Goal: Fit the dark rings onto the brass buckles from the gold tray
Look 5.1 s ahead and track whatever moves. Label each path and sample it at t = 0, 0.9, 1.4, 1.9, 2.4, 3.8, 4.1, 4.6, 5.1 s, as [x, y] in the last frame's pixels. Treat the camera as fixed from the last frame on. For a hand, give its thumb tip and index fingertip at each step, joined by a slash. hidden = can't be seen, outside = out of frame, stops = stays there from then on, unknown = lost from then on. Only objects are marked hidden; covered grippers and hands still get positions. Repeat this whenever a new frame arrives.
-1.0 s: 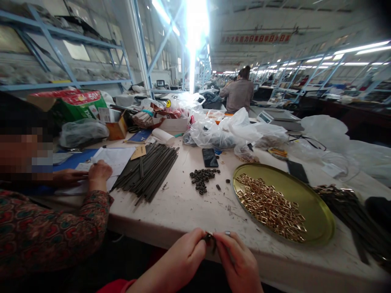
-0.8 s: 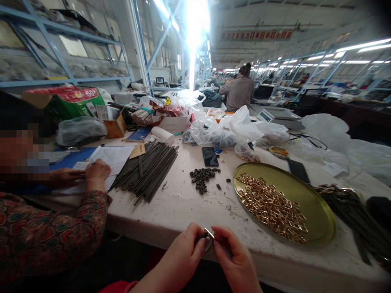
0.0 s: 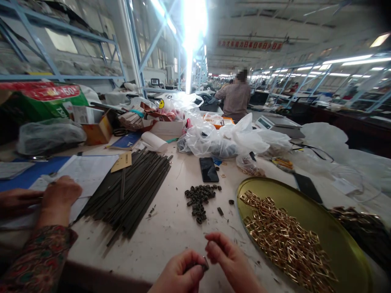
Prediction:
dark strap with brass buckle: [204, 264] [208, 268] [207, 279] [206, 283] [201, 285] outside outside outside outside
left hand: [208, 266]/[203, 269] [204, 268]/[204, 279] [205, 281]/outside [200, 288]/[208, 283] outside/[204, 267] outside outside outside outside
right hand: [210, 241]/[206, 238] [213, 271]/[216, 276] [210, 287]/[209, 279] [211, 290]/[205, 288] outside/[205, 287] outside/[217, 285] outside outside outside

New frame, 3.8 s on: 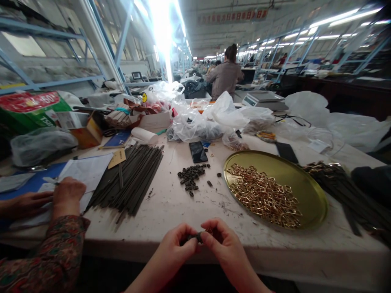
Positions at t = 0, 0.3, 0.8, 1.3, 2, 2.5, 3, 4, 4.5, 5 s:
dark strap with brass buckle: [198, 238] [199, 248] [190, 270] [188, 288] [194, 280] [195, 281] [200, 282] [197, 252] [186, 230] [179, 216]
left hand: [198, 240]/[198, 242] [197, 253]/[198, 251] [194, 276]/[208, 248] [192, 284]/[203, 255] [198, 280]/[201, 291] [200, 280]/outside [201, 282]/outside [200, 247]/[197, 254] [162, 184]/[162, 184] [143, 171]/[139, 171]
right hand: [202, 234]/[203, 230] [201, 252]/[200, 249] [199, 254]/[200, 257] [195, 269]/[199, 276] [204, 272]/[195, 267] [206, 273]/[196, 264] [207, 274]/[195, 261] [209, 240]/[201, 241] unknown

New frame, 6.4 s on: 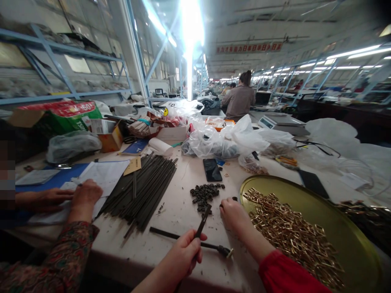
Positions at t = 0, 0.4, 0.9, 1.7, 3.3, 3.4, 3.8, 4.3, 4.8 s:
dark slotted strap: [194, 242] [191, 247] [201, 280] [197, 268] outside outside outside outside outside
small dark ring: [221, 206] [212, 241] [210, 283] [214, 278] outside outside outside outside outside
left hand: [202, 239]/[206, 240] [203, 249]/[205, 246] [201, 289]/[207, 285] [211, 277]/[214, 269] outside outside outside outside outside
right hand: [223, 207]/[222, 209] [212, 240]/[209, 240] [210, 292]/[206, 283] [215, 289]/[215, 277] unknown

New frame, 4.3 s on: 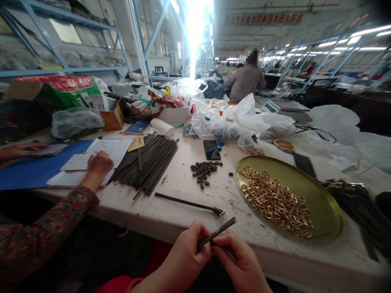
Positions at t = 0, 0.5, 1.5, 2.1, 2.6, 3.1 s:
dark slotted strap: [205, 241] [206, 246] [200, 239] [205, 246] [206, 243] [211, 234]
small dark ring: [213, 246] [213, 250] [219, 261] [215, 249] hidden hidden
left hand: [208, 246]/[208, 246] [210, 247]/[211, 249] [219, 266]/[210, 258] [208, 251]/[207, 254] [206, 244]/[207, 249] [210, 238]/[213, 240]
right hand: [215, 249]/[213, 252] [216, 253]/[215, 251] [223, 272]/[226, 267] [213, 252]/[219, 252] [213, 243]/[217, 246] [212, 241]/[211, 239]

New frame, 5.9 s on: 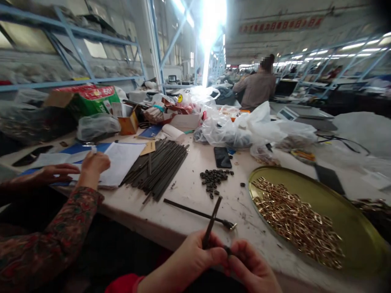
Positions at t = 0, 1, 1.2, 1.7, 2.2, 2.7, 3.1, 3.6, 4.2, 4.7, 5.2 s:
dark slotted strap: [208, 233] [213, 238] [217, 240] [211, 234] [215, 246] [222, 258] [226, 256] [227, 241] [215, 225] [210, 229] [218, 216]
small dark ring: [228, 253] [233, 258] [230, 252] [234, 239] [238, 242] [239, 246] [229, 255] [225, 244] [215, 227] [212, 226] hidden
brass buckle: hidden hidden hidden hidden hidden hidden hidden hidden hidden [257, 199] [243, 213]
left hand: [234, 259]/[225, 255] [235, 258]/[227, 258] [230, 254]/[227, 256] [218, 232]/[222, 253] [219, 239]/[232, 273] [224, 261]/[227, 274] [226, 260]/[223, 278] [224, 246]/[225, 242] [220, 232]/[226, 217] [214, 232]/[218, 219] [224, 216]/[223, 228]

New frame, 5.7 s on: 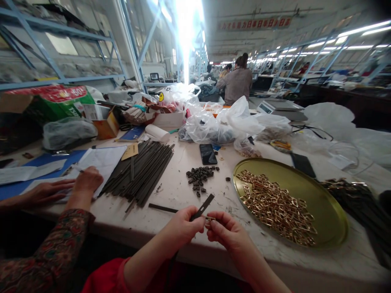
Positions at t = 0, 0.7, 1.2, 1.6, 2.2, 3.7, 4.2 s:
dark slotted strap: [197, 216] [194, 222] [191, 228] [206, 236] [195, 234] [195, 248] [196, 252]
brass buckle: [208, 221] [205, 228] [202, 231] [206, 233] [206, 240] [209, 243] [201, 253]
left hand: [204, 220]/[202, 225] [202, 228]/[197, 233] [198, 234]/[198, 238] [199, 239]/[205, 238] [205, 238]/[202, 244] [198, 249]/[199, 261] [204, 259]/[204, 262]
right hand: [211, 222]/[208, 218] [207, 229]/[205, 227] [206, 231]/[207, 220] [210, 229]/[207, 221] [206, 238]/[205, 225] [210, 247]/[209, 233] [204, 249]/[203, 247]

